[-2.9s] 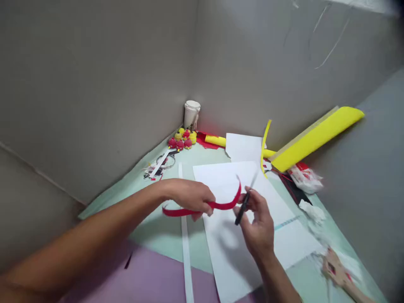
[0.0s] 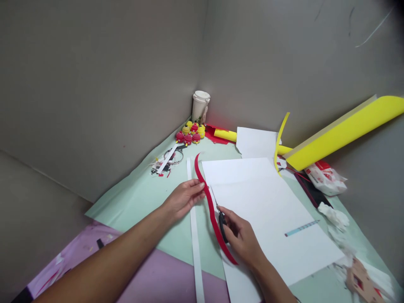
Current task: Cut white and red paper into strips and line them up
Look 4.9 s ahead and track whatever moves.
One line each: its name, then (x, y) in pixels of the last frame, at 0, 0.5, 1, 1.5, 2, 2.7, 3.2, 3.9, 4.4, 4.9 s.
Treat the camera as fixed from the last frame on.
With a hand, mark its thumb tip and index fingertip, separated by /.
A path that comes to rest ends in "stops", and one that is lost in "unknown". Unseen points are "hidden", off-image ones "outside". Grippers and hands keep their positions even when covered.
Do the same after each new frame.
left hand: (205, 186)/(206, 184) (208, 188)/(207, 188) (210, 189)/(210, 189) stops

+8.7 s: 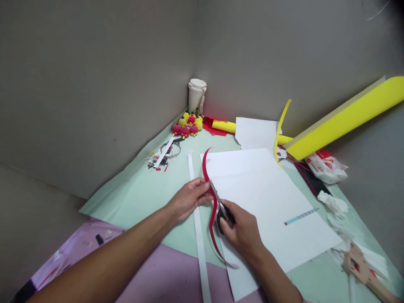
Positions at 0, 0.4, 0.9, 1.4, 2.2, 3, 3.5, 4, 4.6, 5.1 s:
red paper strip: (215, 206) (214, 207) (214, 208) (215, 208) (216, 208) (216, 208) (215, 210) (218, 205) (218, 213) (216, 215)
black-handled scissors: (221, 206) (220, 206) (221, 206) (221, 206) (221, 206) (222, 206) (233, 199) stops
left hand: (212, 185)/(212, 185) (211, 184)/(211, 185) (211, 184)/(210, 186) (211, 184)/(211, 186) (212, 185)/(211, 187) (213, 187)/(213, 189) (210, 180)/(208, 182) (212, 177)/(213, 171) (210, 172)/(213, 173) (212, 174)/(212, 169)
right hand: (224, 220)/(218, 203) (224, 221)/(217, 204) (224, 220)/(218, 204) (225, 220)/(218, 203) (225, 219)/(218, 203) (225, 220)/(218, 203) (228, 202)/(228, 194) (231, 199)/(226, 194) (233, 199)/(227, 193) (225, 206)/(226, 193)

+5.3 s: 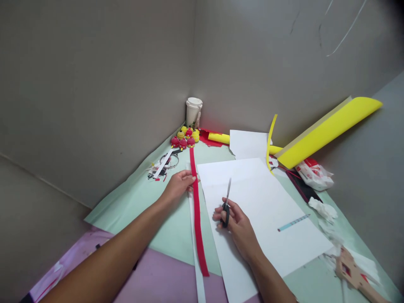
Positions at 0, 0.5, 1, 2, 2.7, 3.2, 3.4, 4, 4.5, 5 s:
red paper strip: (197, 209) (193, 207) (176, 188) (162, 193) (181, 199) (216, 209) (217, 219) (233, 182) (187, 167) (186, 174)
black-handled scissors: (227, 205) (233, 200) (238, 197) (215, 195) (165, 184) stops
white paper strip with red back: (193, 231) (193, 231) (193, 231) (193, 231) (193, 231) (193, 231) (193, 231) (193, 231) (193, 231) (148, 232)
left hand: (199, 177)/(196, 176) (190, 171)/(186, 175) (181, 166)/(181, 170) (174, 166)/(168, 174) (181, 168)/(178, 173) (204, 177)/(201, 181) (201, 185)/(202, 180) (206, 204)/(208, 189) (191, 195)/(195, 185) (179, 189)/(190, 180)
right hand: (222, 210)/(222, 200) (231, 205)/(231, 197) (237, 201)/(238, 193) (217, 206)/(213, 197) (193, 186)/(181, 196) (218, 231)/(215, 243) (221, 236)/(218, 236) (230, 187)/(231, 179) (191, 165)/(189, 154) (198, 203)/(196, 200)

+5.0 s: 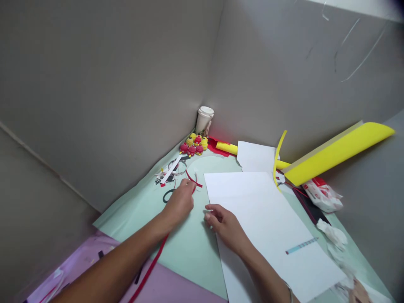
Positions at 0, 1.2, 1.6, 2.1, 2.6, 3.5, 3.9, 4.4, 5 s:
red paper strip: (194, 182) (234, 231) (223, 228) (226, 229) (222, 231) stops
white paper strip with red back: (162, 245) (188, 190) (186, 186) stops
left hand: (187, 197)/(198, 189) (216, 210)/(216, 196) (209, 207)/(212, 194) (212, 207)/(214, 196) (213, 209)/(213, 193) (211, 204)/(208, 190) (213, 206)/(213, 193) stops
right hand: (206, 215)/(204, 210) (226, 219)/(226, 213) (222, 218)/(219, 216) (229, 214)/(228, 200) (227, 222)/(217, 211) (218, 218)/(214, 205) (218, 219)/(217, 214) (217, 220)/(213, 208) (217, 221)/(212, 209)

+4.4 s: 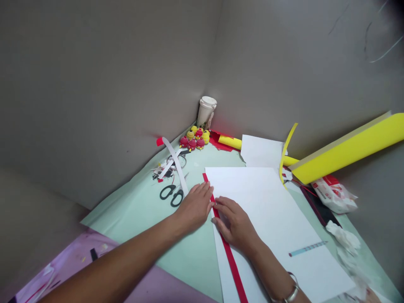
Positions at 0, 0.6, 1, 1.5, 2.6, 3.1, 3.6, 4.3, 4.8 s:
red paper strip: (222, 233) (223, 233) (222, 231) (222, 229) (219, 224) stops
left hand: (212, 202)/(214, 189) (211, 203)/(212, 191) (208, 201)/(212, 189) (206, 201)/(214, 190) (212, 199)/(217, 191) (212, 197)/(216, 189) (211, 192)/(215, 186) stops

